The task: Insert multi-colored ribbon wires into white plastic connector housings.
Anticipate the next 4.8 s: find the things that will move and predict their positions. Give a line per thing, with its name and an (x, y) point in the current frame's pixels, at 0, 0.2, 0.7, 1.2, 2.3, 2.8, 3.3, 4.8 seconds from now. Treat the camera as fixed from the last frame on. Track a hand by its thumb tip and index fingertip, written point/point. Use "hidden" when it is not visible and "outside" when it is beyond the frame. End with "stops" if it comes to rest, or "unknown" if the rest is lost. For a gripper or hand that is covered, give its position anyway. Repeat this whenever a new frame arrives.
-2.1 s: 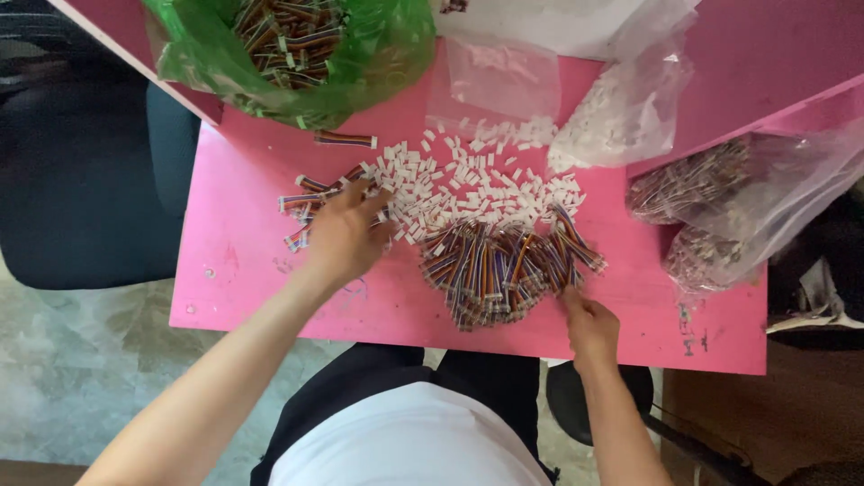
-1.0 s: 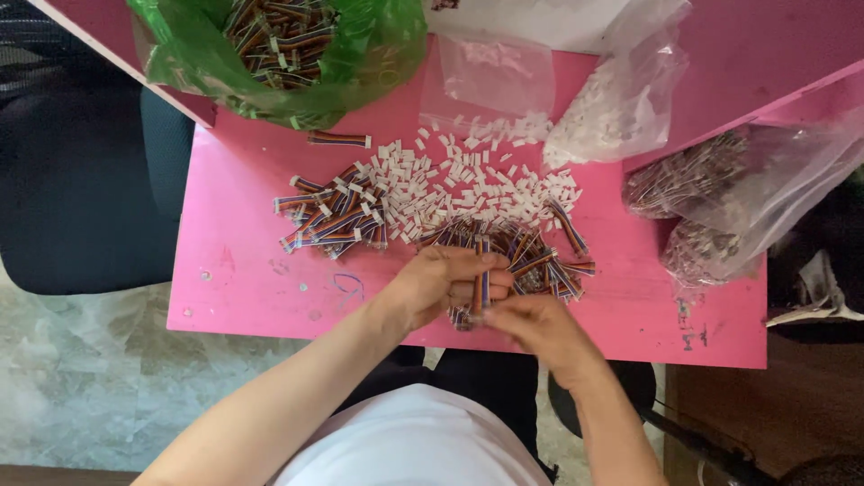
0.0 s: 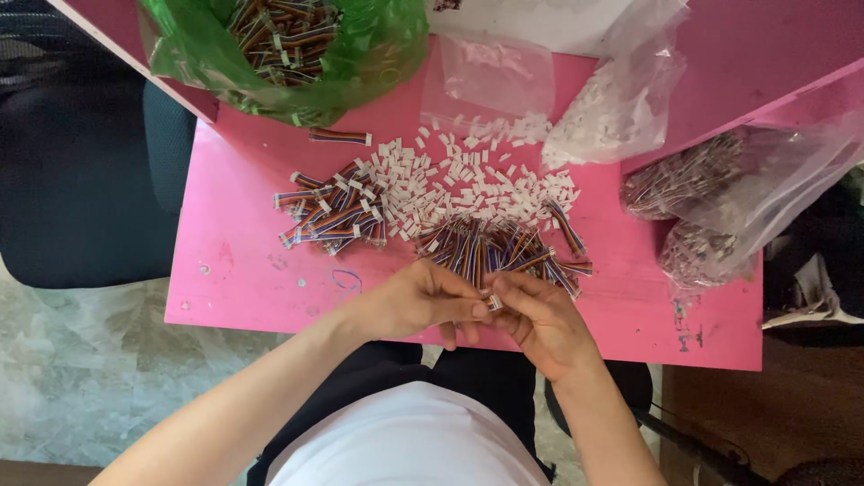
multi-colored ribbon wire: (452, 302) (453, 303) (453, 310) (432, 311) (455, 301) (458, 288) (459, 294) hidden
white connector housing: (494, 302) (493, 297) (497, 315) (488, 304) (481, 299) (483, 289) (480, 289) (477, 285)
left hand: (478, 310)/(485, 323) (478, 305)/(489, 316) (481, 323)/(483, 336) (468, 309)/(468, 322) (468, 308)/(462, 317) (470, 295)/(464, 304) (460, 293)/(455, 296) (458, 295)/(465, 276)
right hand: (507, 285)/(493, 281) (498, 297)/(475, 279) (501, 304)/(487, 283) (505, 302)/(494, 292) (495, 299)/(488, 291) (492, 300)/(487, 288) (487, 292)/(484, 281) (484, 293)/(481, 283)

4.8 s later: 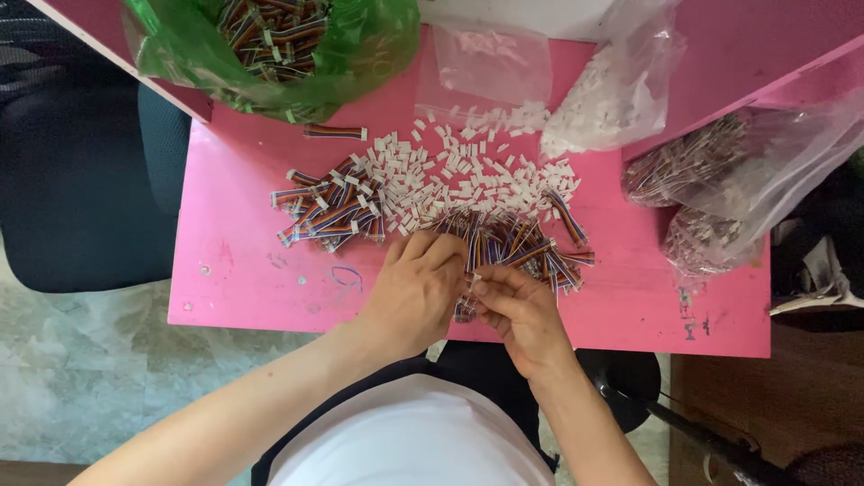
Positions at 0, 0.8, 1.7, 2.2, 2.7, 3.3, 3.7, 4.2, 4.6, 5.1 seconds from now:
multi-colored ribbon wire: hidden (502, 263) (485, 259) (471, 278) (455, 295) (450, 294) (449, 305) (430, 310) (451, 301) (450, 282)
white connector housing: (474, 279) (386, 195) (386, 195) (386, 195) (386, 195) (386, 195) hidden hidden hidden hidden
left hand: (456, 289)/(461, 270) (441, 269)/(442, 258) (494, 273)/(502, 279) (480, 266)/(493, 276) (484, 271)/(493, 284) (469, 299)/(477, 308) (473, 309)/(482, 317) (465, 309)/(467, 318) (468, 306)/(466, 317) (462, 294)/(460, 303)
right hand: (482, 287)/(480, 277) (509, 267)/(504, 278) (488, 297)/(470, 310) (517, 287)/(489, 262) (503, 257)/(488, 254) (497, 304)/(485, 282) (497, 307)/(477, 282) (505, 304)/(490, 289) (501, 302)/(488, 287) (485, 290)/(478, 277)

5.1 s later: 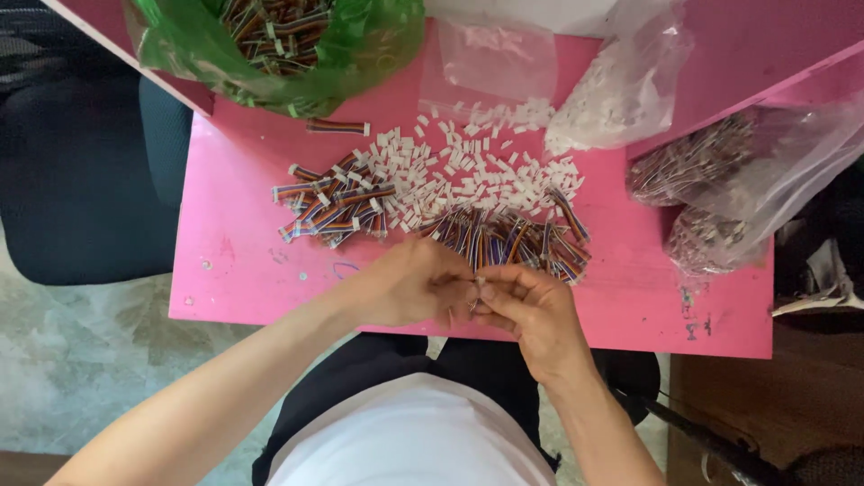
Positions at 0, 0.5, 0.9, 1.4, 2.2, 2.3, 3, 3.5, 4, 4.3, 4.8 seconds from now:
multi-colored ribbon wire: (452, 283) (439, 286) (427, 283) (416, 283) (312, 237) (313, 236) (314, 242) hidden hidden hidden hidden
multi-colored ribbon wire: hidden hidden hidden hidden hidden hidden (436, 211) (419, 196) (462, 242) (449, 268) (449, 324)
white connector housing: (481, 286) (463, 288) (454, 287) (446, 285) hidden hidden hidden hidden hidden hidden hidden
handful of white connector housings: hidden hidden hidden (468, 181) (460, 177) (463, 179) (467, 180) (501, 231) hidden hidden hidden
left hand: (465, 296)/(462, 305) (445, 296)/(442, 306) (431, 298)/(432, 301) (422, 283)/(418, 283) (330, 237)/(324, 224) (328, 235)/(325, 221) (422, 220)/(414, 192) (426, 198)/(421, 188) (464, 272)/(476, 266) (446, 228)/(464, 232) (479, 290)/(492, 298)
right hand: (487, 292)/(480, 279) (468, 295)/(464, 285) (460, 296)/(456, 285) (452, 285)/(444, 278) (424, 195)/(425, 163) (429, 185)/(434, 162) (442, 171)/(452, 179) (492, 203)/(480, 199) (464, 282)/(460, 295) (453, 304)/(447, 305) (484, 267)/(470, 271)

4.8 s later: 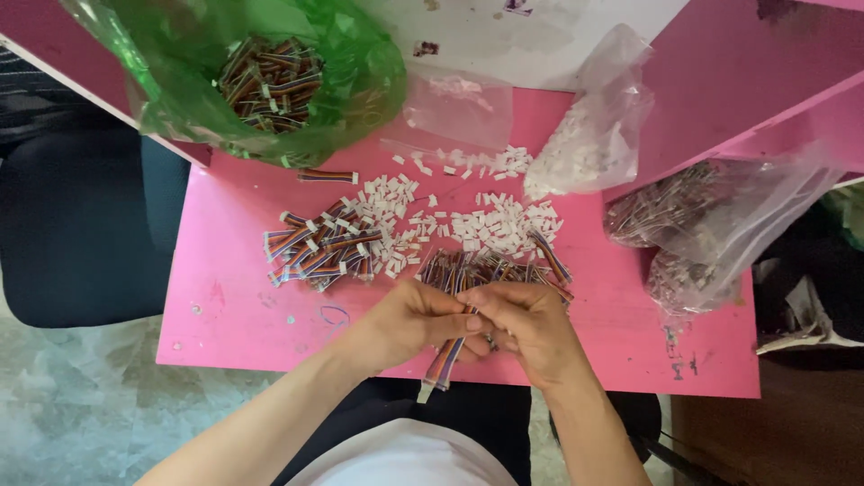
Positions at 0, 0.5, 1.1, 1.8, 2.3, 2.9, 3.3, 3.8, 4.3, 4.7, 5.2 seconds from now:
multi-colored ribbon wire: (444, 355) (439, 356) (424, 336) (423, 334) (411, 336) (301, 335) (385, 357) (389, 352) (395, 347) (417, 333) (417, 321)
handful of white connector housings: hidden (514, 340) (495, 331) (503, 352) (506, 359) (505, 339) (476, 354) (494, 360) (499, 365) (503, 360) (486, 329)
white connector housing: hidden hidden (471, 306) (467, 313) (470, 323) (335, 302) (432, 334) (452, 331) (454, 336) (455, 325) (449, 317)
left hand: (473, 322)/(486, 329) (471, 322)/(483, 332) (454, 318)/(467, 331) (450, 320)/(459, 332) (450, 326)/(458, 337) (322, 310)/(334, 318) (406, 344)/(416, 354) (431, 340)/(431, 356) (433, 344)/(430, 359) (438, 333)/(435, 343) (438, 330)/(425, 347)
right hand: (478, 298)/(465, 301) (489, 303)/(462, 301) (491, 299)/(455, 282) (477, 323)/(462, 308) (477, 334)/(466, 324) (498, 314)/(492, 315) (448, 324)/(441, 316) (465, 335)/(453, 327) (475, 337)/(462, 324) (474, 325)/(463, 319) (453, 331)/(451, 318)

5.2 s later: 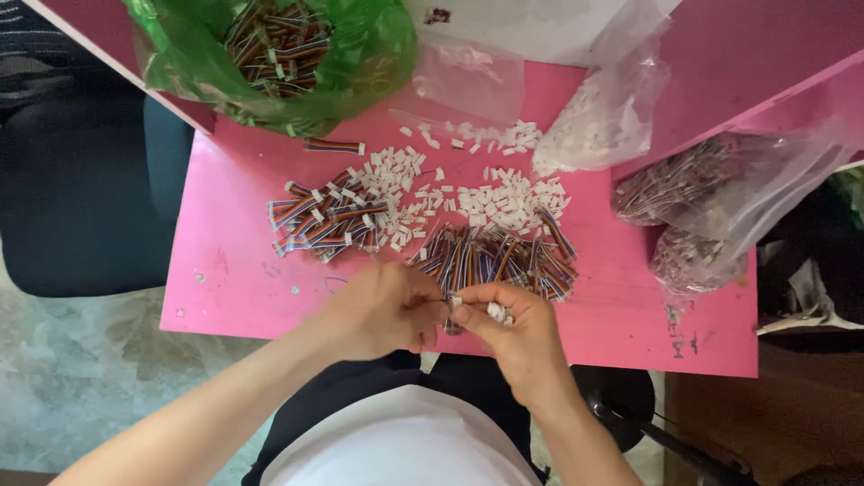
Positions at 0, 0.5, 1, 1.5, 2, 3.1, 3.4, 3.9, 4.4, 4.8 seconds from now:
multi-colored ribbon wire: (425, 305) (425, 296) (420, 300) (342, 212) (350, 217) hidden hidden hidden hidden hidden
multi-colored ribbon wire: hidden hidden (540, 300) (540, 300) (527, 336) (461, 306) (453, 327) (427, 333) (425, 335) (425, 328)
handful of white connector housings: (499, 313) (496, 310) (486, 315) (530, 357) (567, 391) (524, 327) (521, 336) (540, 350) stops
white connector housing: hidden hidden hidden hidden hidden (498, 292) (499, 315) stops
left hand: (446, 315)/(432, 332) (436, 310)/(427, 321) (430, 313)/(431, 312) (347, 231)/(342, 230) (489, 326)/(483, 330) (478, 295)/(484, 312) (481, 325)/(493, 334) (469, 325)/(470, 337) (471, 336)/(471, 346) (469, 326)/(466, 336)
right hand: (460, 317)/(458, 304) (458, 313)/(455, 299) (452, 314)/(446, 299) (563, 308)/(558, 311) (544, 343)/(533, 344) (528, 286)/(487, 277) (510, 296)/(476, 291) (513, 319)/(493, 305) stops

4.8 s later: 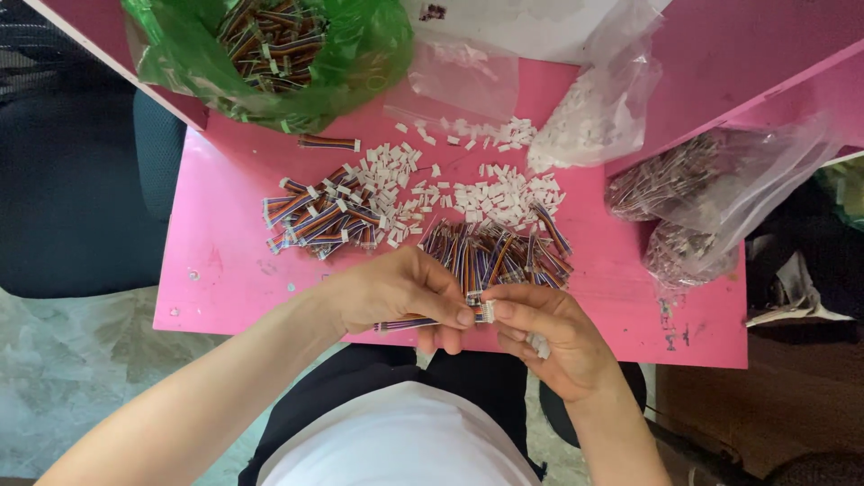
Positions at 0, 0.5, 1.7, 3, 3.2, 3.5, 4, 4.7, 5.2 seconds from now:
multi-colored ribbon wire: (421, 321) (448, 309) (429, 286) (327, 218) stops
multi-colored ribbon wire: hidden hidden hidden (467, 269) (467, 297) (449, 303) (441, 316) (443, 308) (419, 317)
handful of white connector housings: (539, 346) (535, 346) hidden hidden (537, 315) (527, 318) (511, 322) (520, 333) (530, 342)
white connector housing: (487, 312) (484, 310) (447, 290) hidden hidden hidden hidden hidden hidden
left hand: (464, 321)/(460, 331) (464, 319)/(461, 328) (435, 292)/(434, 289) (471, 243)/(490, 248) (479, 281)/(492, 288) (478, 278)/(486, 292) (469, 305)/(477, 314) (467, 308)/(479, 315) (458, 312)/(463, 322)
right hand: (505, 311)/(489, 297) (499, 310)/(484, 297) (455, 297)/(449, 289) (469, 310)/(464, 325) (515, 276)/(504, 293) (499, 260)/(481, 264) (491, 281)/(475, 266) (496, 298)/(478, 290) (496, 302)/(483, 298)

